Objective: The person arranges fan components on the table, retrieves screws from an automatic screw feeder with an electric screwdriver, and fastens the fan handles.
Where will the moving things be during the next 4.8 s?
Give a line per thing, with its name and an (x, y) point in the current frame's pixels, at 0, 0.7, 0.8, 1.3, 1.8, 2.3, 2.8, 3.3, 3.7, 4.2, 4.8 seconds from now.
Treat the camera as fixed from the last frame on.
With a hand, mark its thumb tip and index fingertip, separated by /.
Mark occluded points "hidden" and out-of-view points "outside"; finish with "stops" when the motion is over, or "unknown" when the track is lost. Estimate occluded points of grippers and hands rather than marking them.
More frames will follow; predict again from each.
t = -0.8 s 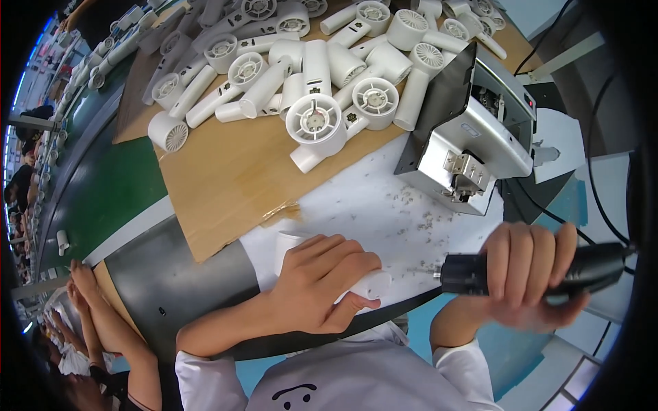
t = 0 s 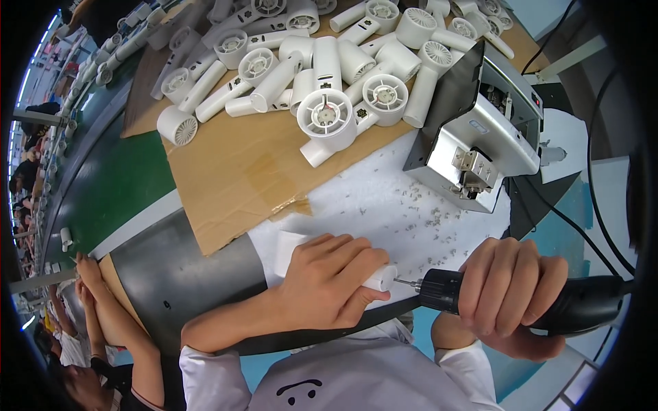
black electric screwdriver: (522, 299) (562, 197) (561, 188) (554, 209) (559, 207) (556, 217) (551, 210) (553, 204) (541, 172) (512, 295) (528, 274)
white handheld fan: (331, 265) (148, 201) (148, 201) (148, 201) hidden hidden hidden hidden hidden hidden hidden
white handheld fan: (283, 75) (286, 69) (281, 66) (288, 220) (307, 241) (310, 239) (310, 238) (310, 237) (307, 241) (313, 253) (314, 254)
left hand: (376, 287)/(377, 263) (270, 101)/(266, 73) (271, 95)/(266, 67) (335, 235)/(322, 212) (363, 271)/(360, 242) (367, 270)/(360, 240) (366, 270)/(359, 239) (361, 264)/(360, 240) (364, 268)/(358, 241) (373, 275)/(366, 248) (373, 276)/(369, 253)
right hand: (549, 351)/(532, 310) (574, 201)/(549, 181) (573, 188)/(548, 176) (598, 211)/(563, 201) (578, 205)/(554, 186) (580, 243)/(559, 204) (569, 237)/(547, 194) (576, 229)/(553, 190) (567, 156)/(533, 163) (568, 339)/(539, 303) (569, 320)/(546, 273)

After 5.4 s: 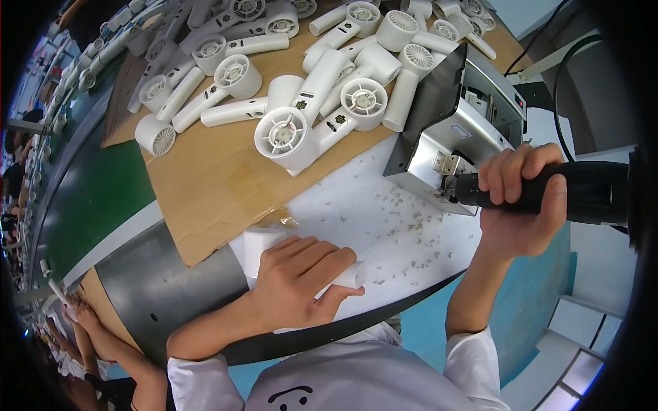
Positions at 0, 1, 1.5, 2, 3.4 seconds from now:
black electric screwdriver: (541, 191) (540, 183) (523, 226) (496, 289) (517, 273)
white handheld fan: (298, 262) (297, 262) (298, 265) (295, 265) (150, 230)
left hand: (356, 283)/(346, 260) (353, 283)/(348, 260) (353, 279)/(348, 260) (350, 279)/(345, 261) (194, 208)/(181, 196)
right hand: (558, 183)/(533, 172) (547, 175)/(520, 163) (566, 231)/(525, 227) (544, 332)/(518, 294) (541, 308)/(521, 273)

